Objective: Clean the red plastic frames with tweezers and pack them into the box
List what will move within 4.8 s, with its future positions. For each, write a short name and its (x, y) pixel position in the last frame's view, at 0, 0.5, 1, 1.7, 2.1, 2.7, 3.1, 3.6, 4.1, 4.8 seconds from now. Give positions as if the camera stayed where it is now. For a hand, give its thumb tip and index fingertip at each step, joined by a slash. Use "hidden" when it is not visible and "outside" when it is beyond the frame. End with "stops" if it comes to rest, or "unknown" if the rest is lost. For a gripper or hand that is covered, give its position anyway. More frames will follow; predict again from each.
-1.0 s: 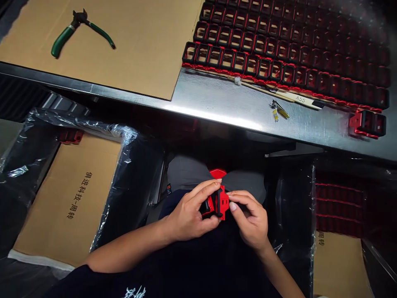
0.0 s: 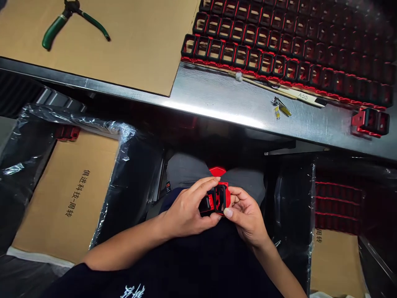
red and black plastic frame: (222, 198) (221, 203) (217, 208) (225, 207) (221, 206) (220, 205) (216, 202) (208, 205) (225, 210) (228, 205)
red and black plastic frame: (207, 203) (206, 202) (204, 206) (209, 209) (207, 208) (205, 206) (201, 203) (197, 204) (210, 210) (201, 199)
small metal tweezers with yellow grips: (280, 107) (280, 107) (284, 119) (240, 218) (237, 218) (235, 220) (232, 204) (276, 108) stops
left hand: (216, 210)/(222, 180) (215, 210)/(222, 181) (215, 217)/(221, 183) (220, 221)/(231, 187) (219, 220)/(229, 186) (220, 222)/(228, 185) (216, 217)/(221, 182) (208, 212)/(215, 183) (215, 218)/(227, 176) (213, 205)/(217, 196)
right hand: (224, 211)/(223, 191) (266, 138)/(286, 123) (283, 125)/(287, 123) (236, 225)/(231, 226) (232, 224)/(228, 224) (230, 227)/(225, 225) (237, 211)/(231, 212) (271, 128)/(280, 124) (233, 208)/(226, 204) (230, 215)/(229, 212)

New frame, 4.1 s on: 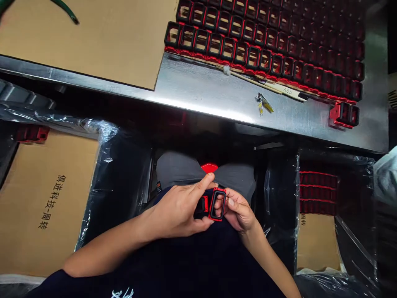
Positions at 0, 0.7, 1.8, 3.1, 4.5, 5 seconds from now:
red and black plastic frame: (218, 204) (222, 197) (208, 199) (244, 196) (373, 102) (373, 102)
red and black plastic frame: (203, 206) (193, 196) (194, 201) (212, 202) (221, 184) (210, 195)
left hand: (209, 213)/(219, 171) (206, 201)/(210, 192) (204, 219)/(210, 184) (228, 185)/(226, 198) (231, 169)/(227, 170) (205, 209)/(220, 173)
right hand: (226, 202)/(219, 199) (223, 209)/(222, 206) (219, 205)/(219, 194) (243, 207)/(240, 198) (212, 202)/(216, 196) (202, 208)/(206, 208)

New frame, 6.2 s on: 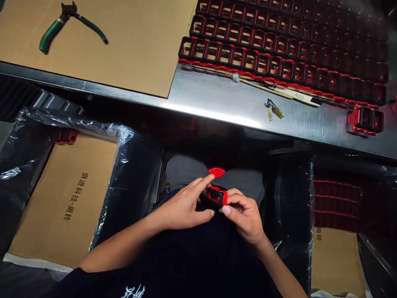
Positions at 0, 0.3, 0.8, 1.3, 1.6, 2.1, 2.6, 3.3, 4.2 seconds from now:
red and black plastic frame: (216, 197) (215, 195) (215, 196) (215, 200) (218, 201) (221, 204) (222, 204) (225, 204) (214, 200)
small metal tweezers with yellow grips: (273, 108) (273, 108) (273, 108) (273, 108) (273, 108) (273, 108) (273, 108) (273, 108) (263, 156)
left hand: (209, 211)/(216, 176) (219, 215)/(215, 176) (218, 212)/(217, 171) (214, 211)/(214, 173) (212, 209)/(217, 176) (219, 215)/(215, 176) (216, 211)/(226, 177) (212, 225)/(224, 184) (214, 216)/(219, 181)
right hand: (221, 208)/(221, 205) (217, 212)/(216, 208) (216, 210)/(215, 210) (222, 209)/(220, 204) (222, 209)/(221, 196) (228, 200)/(221, 197) (231, 203)/(220, 195) (222, 215)/(228, 214) (261, 162)/(263, 152)

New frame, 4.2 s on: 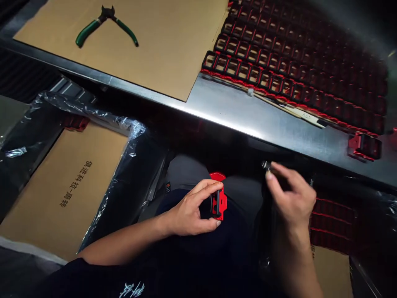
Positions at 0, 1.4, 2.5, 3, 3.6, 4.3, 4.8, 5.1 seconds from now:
red and black plastic frame: (218, 204) (226, 213) (212, 204) (213, 202) (216, 213) (219, 220) stops
small metal tweezers with yellow grips: (269, 167) (239, 225) (296, 131) (290, 122) stops
left hand: (216, 220)/(225, 186) (224, 231)/(238, 196) (215, 231)/(214, 189) (219, 225)/(213, 189) (218, 225)/(220, 206) (221, 229)/(223, 217) stops
right hand: (267, 173)/(269, 164) (231, 233)/(226, 228) (283, 137)/(295, 133) (243, 184)/(240, 181) (218, 209)/(210, 210) (221, 214)/(220, 227) (224, 219)/(227, 234) (223, 218)/(231, 235)

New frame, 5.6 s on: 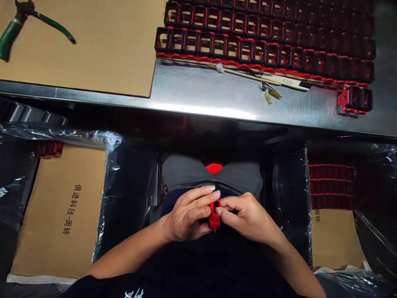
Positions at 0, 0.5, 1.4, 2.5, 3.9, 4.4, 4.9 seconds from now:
red and black plastic frame: (215, 215) (212, 208) (209, 200) (213, 188) (59, 148) hidden hidden
left hand: (218, 223)/(214, 212) (218, 225)/(209, 192) (215, 219)/(206, 183) (212, 210)/(205, 180) (66, 149)/(53, 148) unknown
right hand: (217, 209)/(224, 224) (216, 205)/(216, 223) (212, 213)/(206, 205) (216, 197)/(218, 184) unknown

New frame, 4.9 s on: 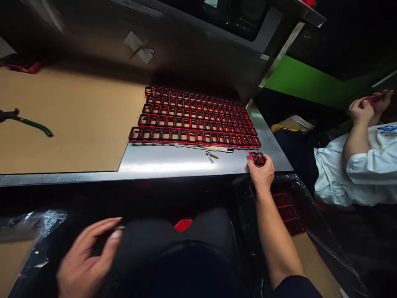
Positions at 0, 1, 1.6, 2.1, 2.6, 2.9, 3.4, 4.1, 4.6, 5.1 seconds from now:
red and black plastic frame: (254, 158) (165, 266) (162, 272) (166, 276) (166, 272) (166, 270) (168, 269) (166, 274) (165, 275) (164, 281)
red and black plastic frame: (261, 159) (183, 255) (181, 255) (179, 258) (182, 260) (183, 255) (183, 252) (183, 261) (182, 265) (183, 266)
left hand: (126, 226)/(124, 218) (178, 267)/(178, 250) (176, 271)/(177, 262) (180, 276)/(177, 276) (180, 277)/(180, 275) (182, 278)/(186, 254) (187, 274)/(185, 246) (180, 278)/(178, 260) (179, 275)/(175, 240) (182, 294)/(174, 240)
right hand: (249, 161)/(262, 156) (178, 251)/(175, 249) (191, 242)/(189, 239) (188, 242)/(181, 247) (183, 255)/(184, 254) (186, 264)/(181, 262) (186, 265)/(178, 268) (192, 257)/(188, 253) (191, 260)/(187, 258) (190, 255)/(187, 259)

